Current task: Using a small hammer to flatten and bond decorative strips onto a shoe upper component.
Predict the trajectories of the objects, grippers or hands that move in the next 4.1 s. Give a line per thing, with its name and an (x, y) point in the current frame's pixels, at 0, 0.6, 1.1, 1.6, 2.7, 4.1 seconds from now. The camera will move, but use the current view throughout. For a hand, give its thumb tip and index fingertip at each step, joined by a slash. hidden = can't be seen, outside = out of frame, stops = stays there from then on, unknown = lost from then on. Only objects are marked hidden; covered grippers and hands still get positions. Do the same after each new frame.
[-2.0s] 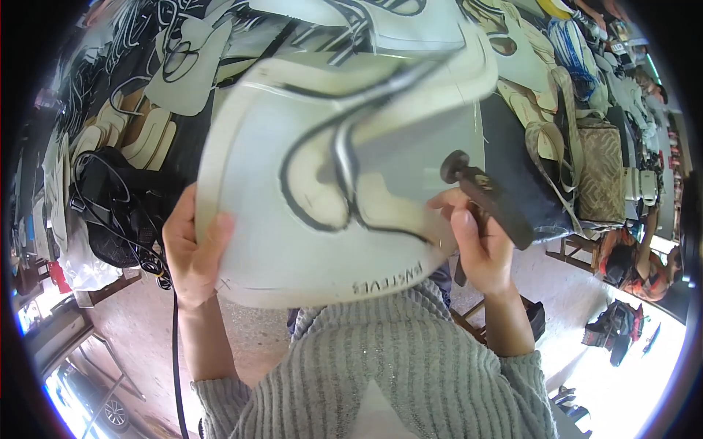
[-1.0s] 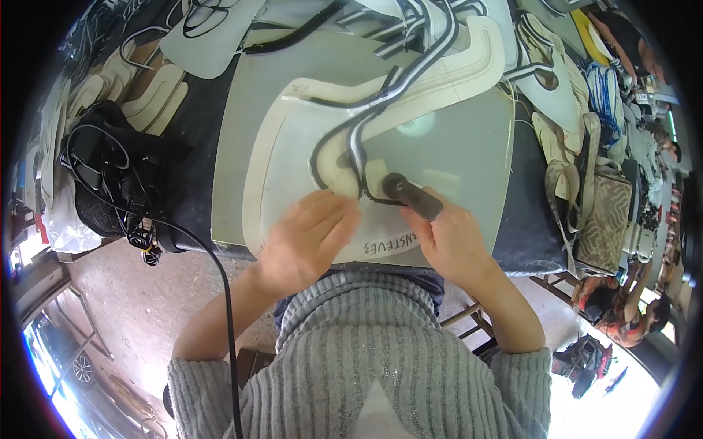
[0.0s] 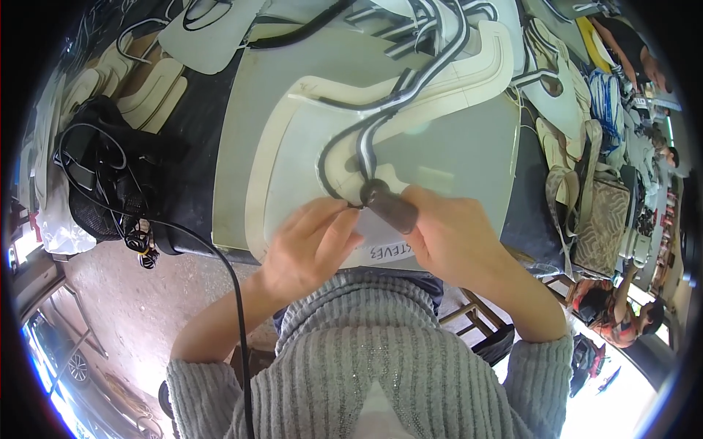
small hammer with wooden handle: (391, 207) (385, 217) (381, 219) (377, 219) (399, 208) (472, 183)
left hand: (353, 236)/(352, 209) (335, 225)/(346, 198) (336, 222)/(341, 211) (329, 219)/(337, 198) (328, 217)/(333, 205) (321, 135)/(297, 52)
right hand: (390, 220)/(415, 216) (391, 229)/(411, 224) (387, 234)/(408, 228) (383, 232)/(405, 227) (404, 223)/(426, 219) (464, 194)/(451, 202)

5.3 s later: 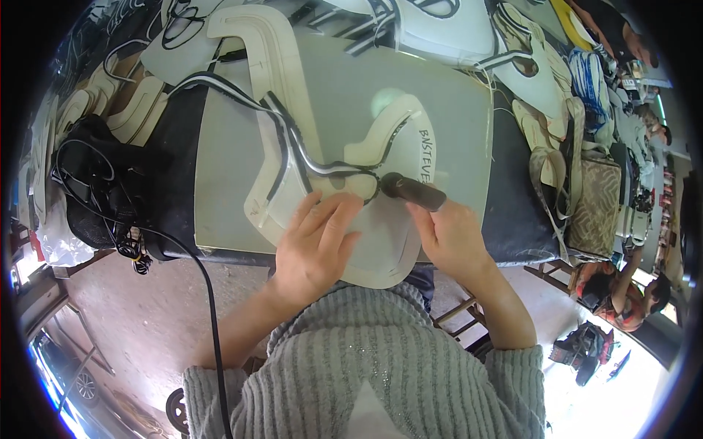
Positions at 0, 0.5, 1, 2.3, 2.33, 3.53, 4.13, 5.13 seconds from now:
small hammer with wooden handle: (414, 192) (385, 200) (393, 205) (384, 214) (389, 214) (375, 218) (383, 213) (409, 201)
white and cream shoe upper with striped trim: (335, 182) (335, 181) (337, 181) (334, 183) (333, 184) (327, 188) (329, 185) (374, 172)
left hand: (351, 232)/(353, 197) (351, 235)/(360, 209) (345, 229)/(347, 203) (336, 226)/(340, 214) (336, 226)/(340, 213) (314, 227)/(321, 217) (313, 232)/(319, 190) (364, 215)/(378, 200)
right hand: (408, 204)/(414, 200) (392, 210)/(412, 209) (397, 219)/(414, 218) (384, 228)/(402, 225) (384, 230)/(402, 226) (374, 235)/(390, 229) (382, 229)/(396, 227) (413, 217)/(431, 220)

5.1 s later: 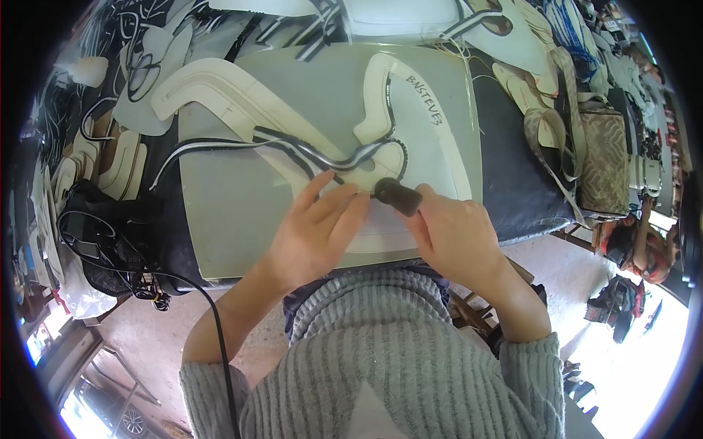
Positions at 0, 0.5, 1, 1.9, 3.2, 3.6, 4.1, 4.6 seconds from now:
small hammer with wooden handle: (399, 196) (402, 196) (384, 201) (386, 194) (388, 198) (406, 191) stops
white and cream shoe upper with striped trim: (357, 173) (356, 172) (357, 172) (354, 170) (364, 177) (366, 179) stops
left hand: (356, 218)/(365, 202) (346, 213)/(356, 198) (344, 206)/(351, 183) (329, 197)/(330, 159) (332, 204)/(345, 185) (350, 196)/(360, 174) (361, 187)/(373, 173) (341, 207)/(363, 197)
right hand: (406, 212)/(426, 211) (408, 212)/(416, 207) (390, 215)/(410, 212) (392, 213)/(411, 212) (393, 215)/(412, 214) (405, 207)/(424, 209) (402, 203)/(420, 209) (404, 202)/(419, 205)

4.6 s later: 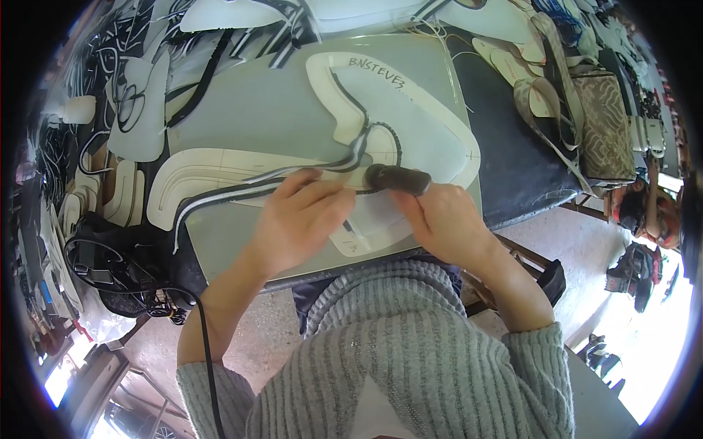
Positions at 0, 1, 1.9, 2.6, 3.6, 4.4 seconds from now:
small hammer with wooden handle: (400, 180) (369, 191) (365, 192) (353, 193) (340, 187) (326, 186)
white and cream shoe upper with striped trim: (358, 176) (351, 176) (346, 176) stops
left hand: (334, 209)/(351, 196) (322, 204)/(332, 187) (315, 203)/(320, 189) (316, 204)/(318, 195) (309, 204)/(316, 195) (295, 200)/(298, 187)
right hand: (395, 196)/(412, 196) (375, 204)/(400, 200) (373, 209)/(398, 202) (361, 209)/(392, 201) (344, 199)/(374, 189) (329, 192)/(361, 183)

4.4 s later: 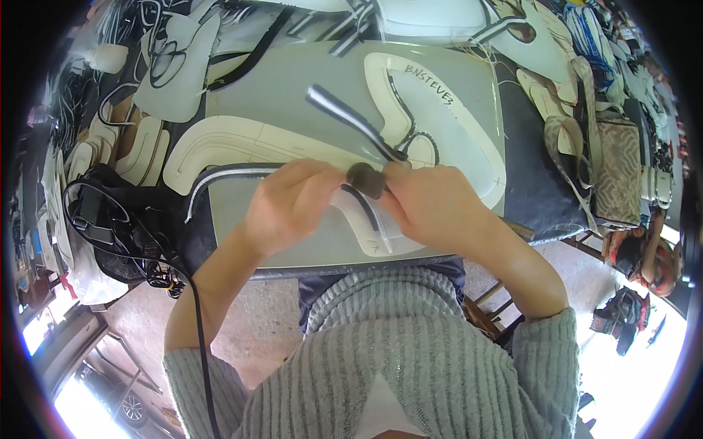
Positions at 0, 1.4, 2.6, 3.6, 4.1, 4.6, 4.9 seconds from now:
small hammer with wooden handle: (368, 181) (502, 104) (555, 212) (447, 141) (441, 139) (448, 136) (455, 154)
white and cream shoe upper with striped trim: (382, 173) (378, 152) (334, 219) (403, 196) (405, 193) (405, 195) (401, 198)
left hand: (330, 190)/(340, 177) (327, 157)/(338, 139) (309, 147)/(293, 109) (424, 197)/(425, 168) (410, 169)/(427, 157) (414, 185)/(430, 173) (398, 180)/(419, 161)
right hand: (372, 187)/(400, 185) (478, 130)/(478, 120) (547, 210)/(527, 218) (447, 163)/(454, 142) (452, 156)/(451, 143) (444, 162)/(451, 146) (453, 174)/(467, 165)

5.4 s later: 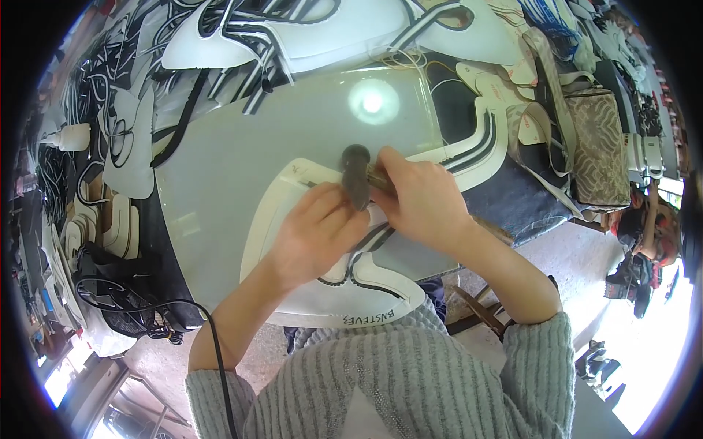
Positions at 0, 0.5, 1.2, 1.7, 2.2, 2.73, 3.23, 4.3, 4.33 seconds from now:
small hammer with wooden handle: (361, 177) (412, 189) (382, 189) (381, 196) (379, 198) (389, 191) (372, 200) (355, 201) (355, 202)
left hand: (350, 228)/(361, 213) (350, 220)/(353, 203) (351, 228)/(358, 213) (347, 217)/(351, 209) (329, 206)/(338, 184) (330, 220)/(342, 201) (321, 205)/(325, 195) (314, 196)/(311, 179) (314, 197)/(311, 181)
right hand: (376, 190)/(390, 175) (412, 210)/(431, 202) (385, 205)/(413, 203) (386, 211)/(414, 206) (385, 212)/(410, 208) (379, 212)/(405, 207) (376, 214)/(402, 212) (362, 218)/(389, 214) (362, 218)/(389, 214)

